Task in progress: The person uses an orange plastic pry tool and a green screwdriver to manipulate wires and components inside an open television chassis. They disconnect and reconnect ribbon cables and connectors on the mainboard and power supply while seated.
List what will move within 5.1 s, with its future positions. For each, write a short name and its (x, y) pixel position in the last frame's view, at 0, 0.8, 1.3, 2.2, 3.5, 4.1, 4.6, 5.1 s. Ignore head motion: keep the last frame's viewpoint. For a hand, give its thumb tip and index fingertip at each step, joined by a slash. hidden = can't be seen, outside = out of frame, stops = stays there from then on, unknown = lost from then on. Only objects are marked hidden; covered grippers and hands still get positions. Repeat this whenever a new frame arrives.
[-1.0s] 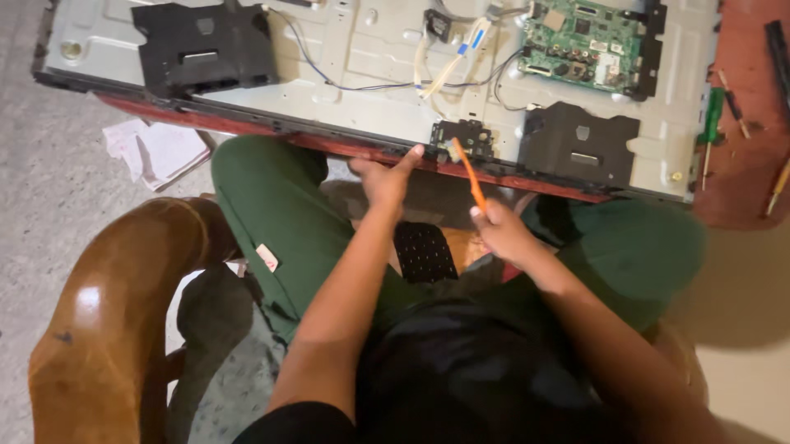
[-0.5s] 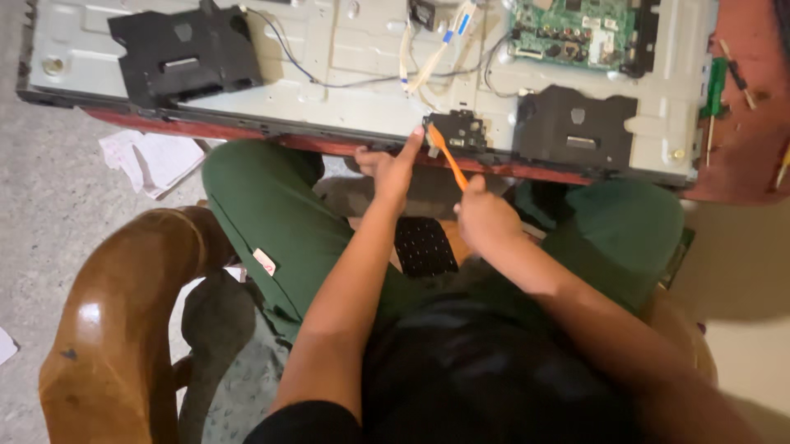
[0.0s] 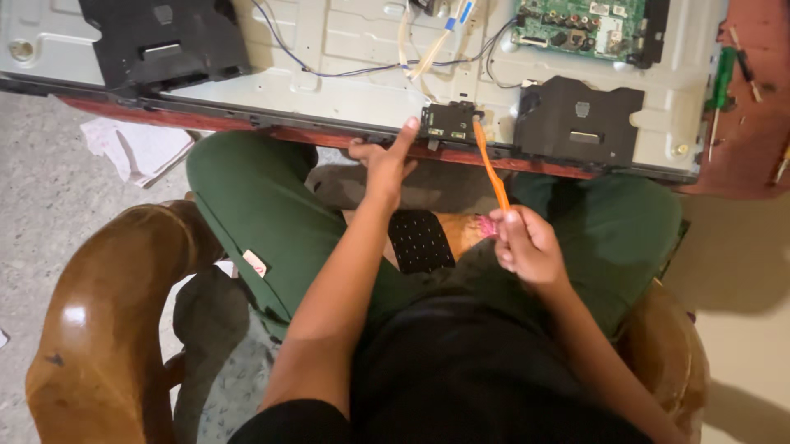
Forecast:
white ribbon cable with blue tabs: (432, 54) (432, 54) (432, 54) (432, 54) (432, 54) (439, 96) (395, 86) (347, 90)
left hand: (414, 125)/(363, 135) (439, 139)/(362, 146) (445, 142)/(369, 145) (437, 140)/(365, 144) (445, 140)/(424, 100) (418, 145)/(425, 112) (391, 117)/(390, 102) (369, 100)/(358, 85)
right hand: (511, 217)/(498, 221) (497, 212)/(489, 234) (493, 203)/(484, 222) (480, 204)/(470, 225) (496, 205)/(490, 227) (495, 205)/(488, 225) stops

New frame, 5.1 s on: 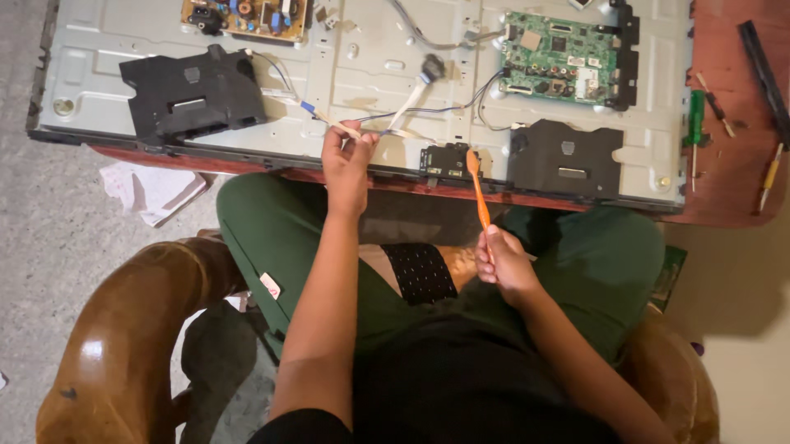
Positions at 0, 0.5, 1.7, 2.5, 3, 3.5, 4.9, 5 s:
orange toothbrush: (480, 200) (480, 197) (477, 208) (470, 193) (453, 193) (431, 218) (467, 200) (476, 206)
white ribbon cable with blue tabs: (348, 131) (336, 124) (358, 126) (368, 117) (371, 123) (354, 124) (337, 118) (336, 121)
left hand: (367, 138)/(357, 126) (352, 133)/(340, 120) (377, 139)/(369, 138) (375, 135)/(376, 132) (378, 139)/(372, 128) (368, 138)/(360, 126) (354, 131)/(352, 126) (350, 132)/(348, 128)
right hand: (492, 227)/(485, 245) (493, 233)/(486, 251) (487, 237)/(480, 253) (483, 220)/(479, 239) (467, 216)/(468, 239) (458, 238)/(459, 251) (480, 219)/(476, 229) (483, 228)/(479, 235)

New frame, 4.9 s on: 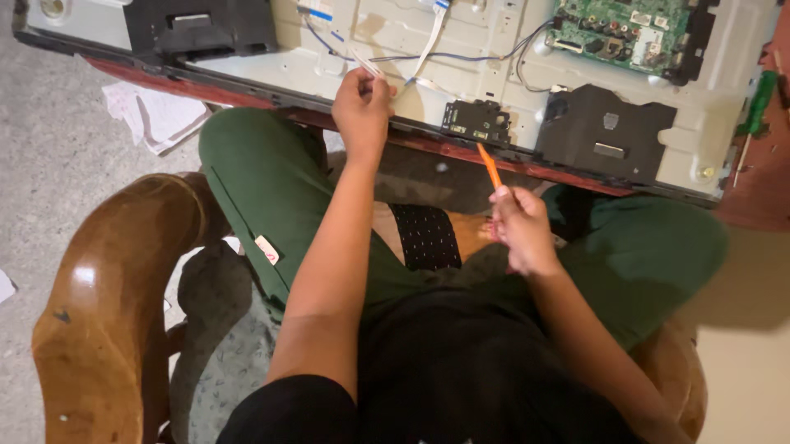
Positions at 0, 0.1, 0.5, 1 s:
orange toothbrush: (494, 174) (502, 182) (485, 188) (485, 183)
white ribbon cable with blue tabs: (365, 64) (364, 67) (371, 66) (429, 50)
left hand: (383, 81)/(381, 75) (378, 82)/(377, 77) (380, 80)/(382, 83) (427, 140)/(421, 163)
right hand: (505, 196)/(498, 207) (506, 207)/(500, 213) (482, 207)/(484, 217) (495, 207)/(500, 214)

